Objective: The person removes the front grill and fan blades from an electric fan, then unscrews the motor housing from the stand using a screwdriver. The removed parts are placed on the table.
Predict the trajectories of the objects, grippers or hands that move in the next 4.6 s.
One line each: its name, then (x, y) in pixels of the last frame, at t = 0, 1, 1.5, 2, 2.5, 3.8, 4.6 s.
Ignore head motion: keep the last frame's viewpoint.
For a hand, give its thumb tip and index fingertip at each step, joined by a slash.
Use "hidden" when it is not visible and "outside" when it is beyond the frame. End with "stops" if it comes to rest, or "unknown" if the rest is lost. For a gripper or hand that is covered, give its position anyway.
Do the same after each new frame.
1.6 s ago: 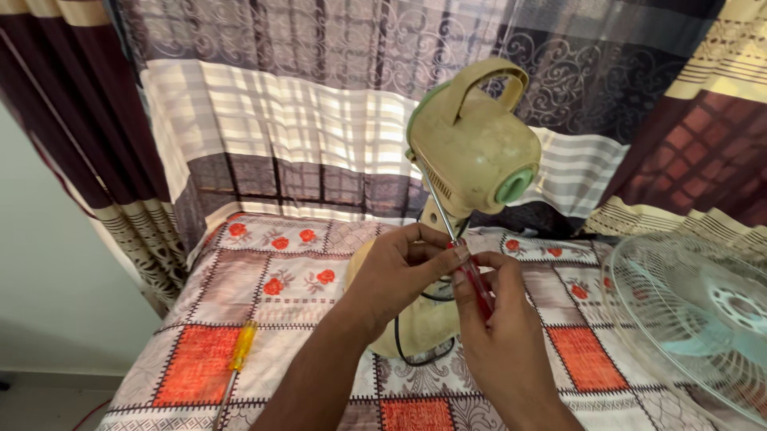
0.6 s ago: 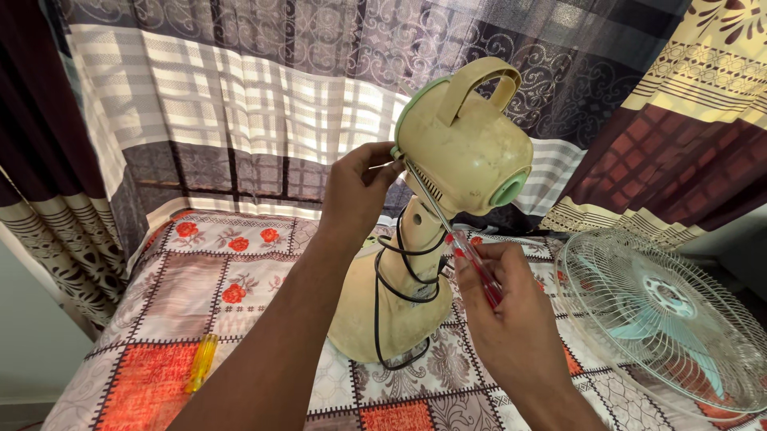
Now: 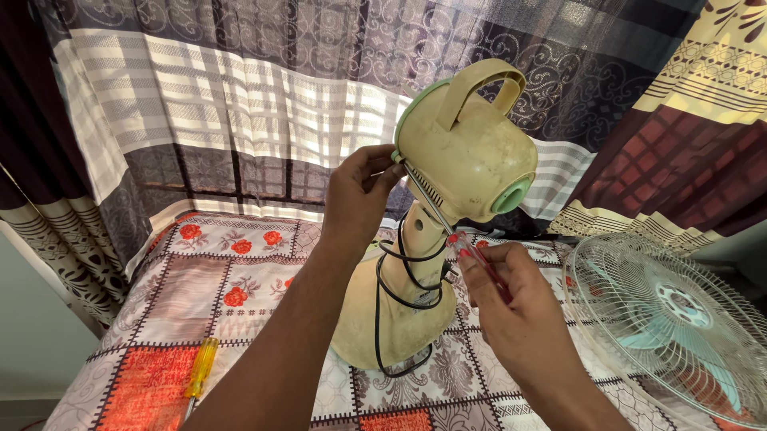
red-handled screwdriver: (457, 239) (458, 237) (458, 235) (464, 226) (462, 224) (465, 219) (464, 234)
right hand: (467, 262)/(467, 268) (464, 273)/(480, 255) (465, 264)/(470, 257) (484, 226)/(438, 236) (482, 223)/(449, 240) (476, 224)/(474, 245) (483, 227)/(462, 237)

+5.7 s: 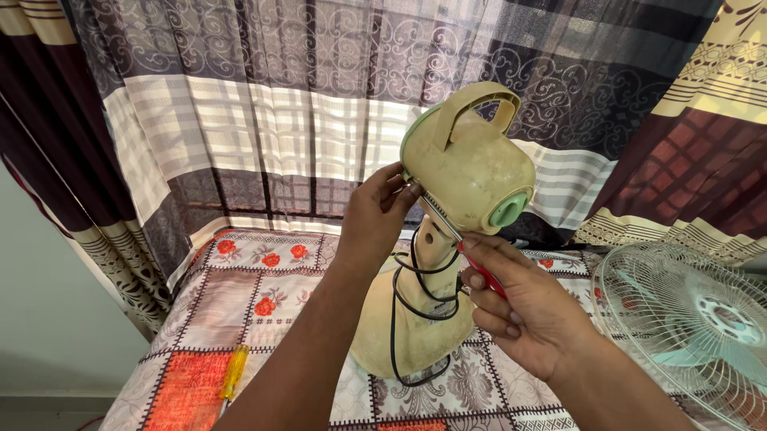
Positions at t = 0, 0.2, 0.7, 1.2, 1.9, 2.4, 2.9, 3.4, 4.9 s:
right hand: (477, 245)/(462, 242) (468, 253)/(460, 246) (456, 263)/(488, 255) (495, 244)/(471, 257) (490, 250)/(452, 258) (490, 246)/(472, 268) (468, 252)/(467, 246) (463, 263)/(479, 238) (486, 248)/(474, 271)

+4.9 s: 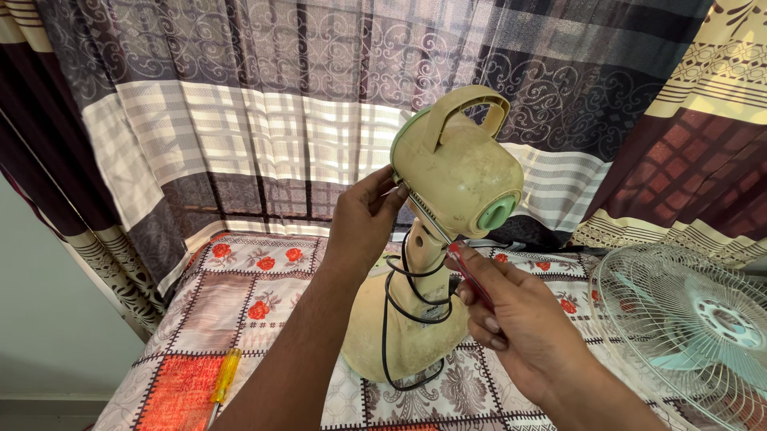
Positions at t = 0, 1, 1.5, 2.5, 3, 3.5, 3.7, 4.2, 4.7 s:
left hand: (406, 191)/(400, 166) (402, 188)/(399, 167) (404, 189)/(400, 168) (402, 189)/(395, 182) stops
right hand: (474, 252)/(463, 275) (455, 270)/(477, 245) (489, 258)/(455, 271) (486, 257)/(457, 270) (462, 261)/(461, 271) (462, 279)/(474, 251) (458, 281)/(468, 268) (496, 264)/(446, 263) (488, 260)/(458, 269)

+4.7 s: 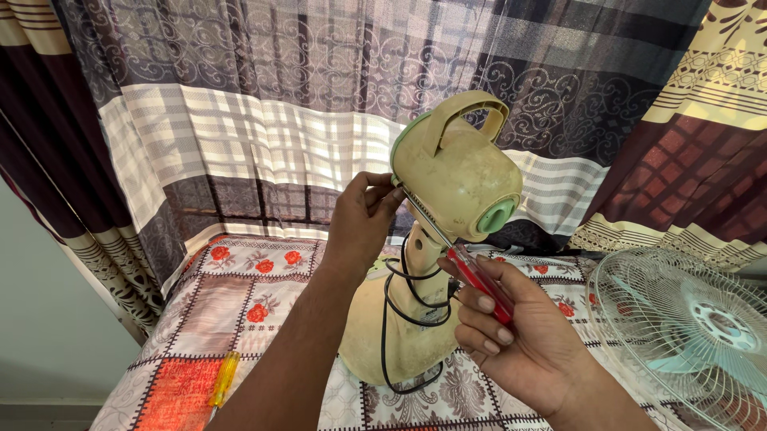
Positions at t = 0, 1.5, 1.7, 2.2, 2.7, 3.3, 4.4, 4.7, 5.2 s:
right hand: (485, 262)/(456, 270) (490, 259)/(466, 279) (492, 267)/(438, 277) (479, 258)/(454, 278) (459, 270)/(458, 266) (472, 279)/(468, 290) (473, 264)/(457, 281) (455, 273)/(454, 270) (462, 269)/(464, 275)

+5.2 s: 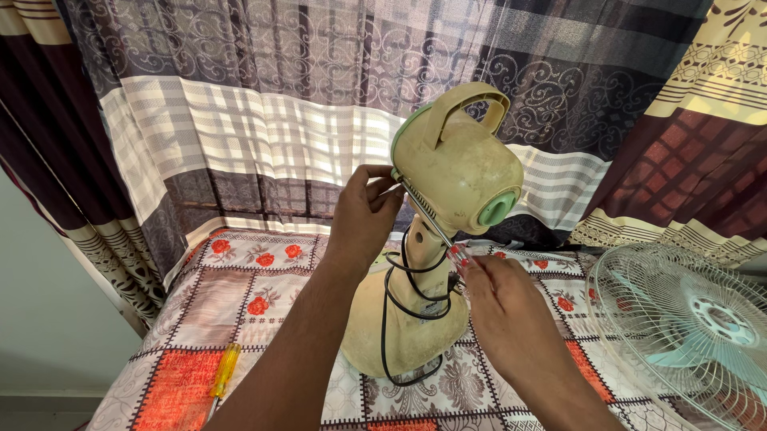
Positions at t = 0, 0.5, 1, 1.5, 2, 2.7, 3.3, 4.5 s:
right hand: (465, 263)/(467, 269) (448, 276)/(465, 258) (453, 272)/(467, 252) (451, 271)/(462, 252) (441, 279)/(462, 238) (457, 257)/(461, 269) (451, 262)/(466, 247) (457, 260)/(466, 254)

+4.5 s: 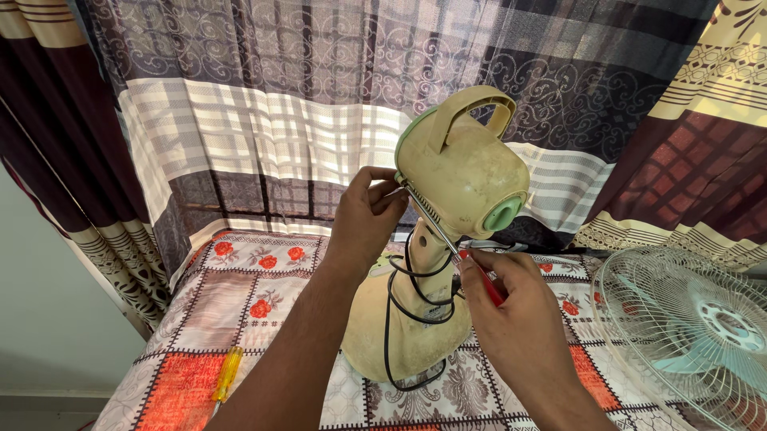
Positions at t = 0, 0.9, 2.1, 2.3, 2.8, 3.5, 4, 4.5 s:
left hand: (404, 196)/(398, 180) (401, 188)/(399, 178) (402, 192)/(401, 179) (403, 191)/(402, 179) (404, 194)/(402, 180) (401, 204)/(397, 180) (406, 184)/(402, 179) (411, 180)/(401, 180)
right hand: (460, 264)/(470, 258) (450, 277)/(466, 238) (453, 276)/(468, 244) (456, 279)/(476, 255) (462, 288)/(475, 261) (460, 282)/(473, 266) (458, 276)/(475, 266) (468, 287)/(482, 255)

